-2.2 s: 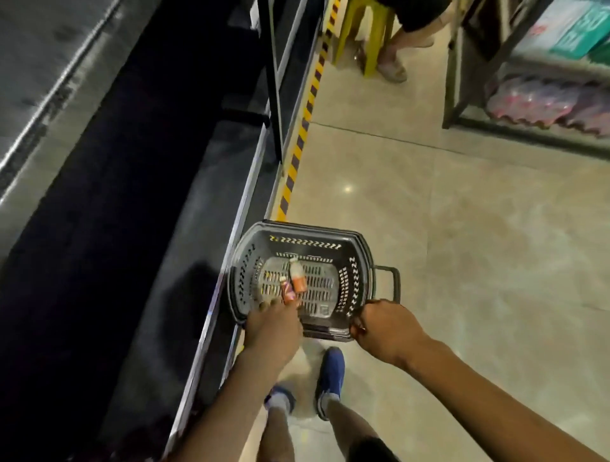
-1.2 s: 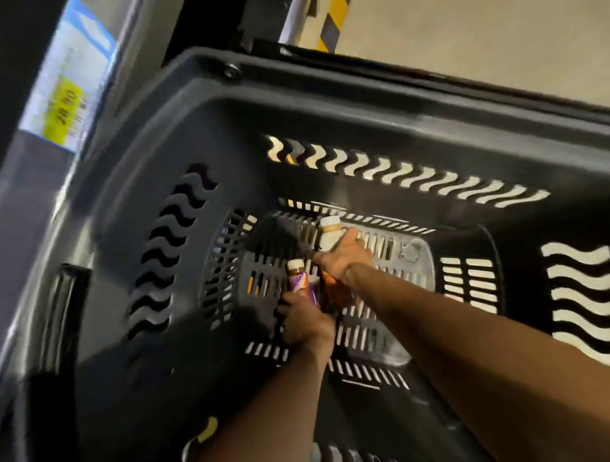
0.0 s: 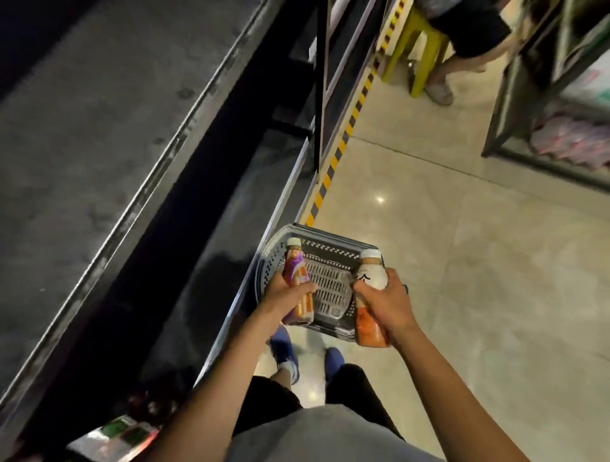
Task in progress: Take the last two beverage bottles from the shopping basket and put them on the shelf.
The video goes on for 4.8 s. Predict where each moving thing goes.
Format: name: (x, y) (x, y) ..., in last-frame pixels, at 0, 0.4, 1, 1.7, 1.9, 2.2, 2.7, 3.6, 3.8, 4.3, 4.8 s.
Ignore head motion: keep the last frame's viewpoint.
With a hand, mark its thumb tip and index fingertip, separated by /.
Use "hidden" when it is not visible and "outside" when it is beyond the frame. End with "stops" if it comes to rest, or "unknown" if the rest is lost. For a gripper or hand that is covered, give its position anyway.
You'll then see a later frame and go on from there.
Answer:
purple and orange Nescafe bottle: (297, 283) (258, 347) outside hidden hidden hidden hidden hidden hidden hidden hidden
white and orange Tanbing bottle: (372, 298) (348, 338) outside hidden hidden hidden hidden hidden hidden hidden hidden
left hand: (317, 291)/(307, 280) (286, 350)/(269, 338) outside unknown
right hand: (353, 284)/(368, 278) (317, 330)/(328, 305) outside unknown

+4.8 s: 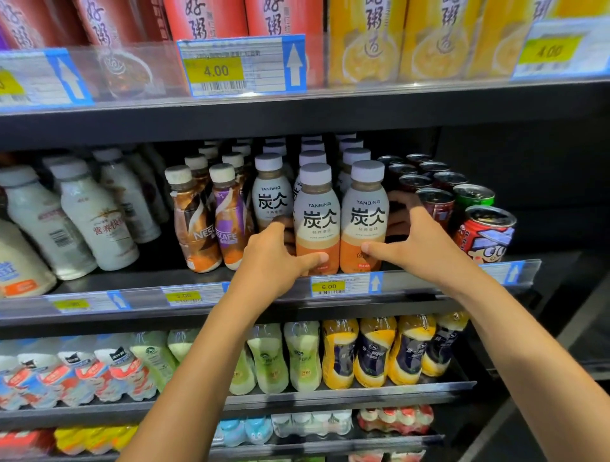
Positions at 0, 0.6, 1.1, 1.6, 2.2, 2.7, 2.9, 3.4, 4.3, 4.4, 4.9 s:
left hand: (329, 255)/(294, 235) (330, 255)/(302, 236) (333, 254)/(302, 235) (334, 254)/(300, 237) (208, 233)/(175, 238) (212, 243)/(175, 226) (203, 248)/(188, 221) stops
right hand: (361, 246)/(382, 199) (361, 246)/(380, 212) (359, 244)/(378, 206) (359, 244)/(381, 208) (241, 228)/(266, 219) (214, 244)/(251, 243) (216, 247)/(246, 253) stops

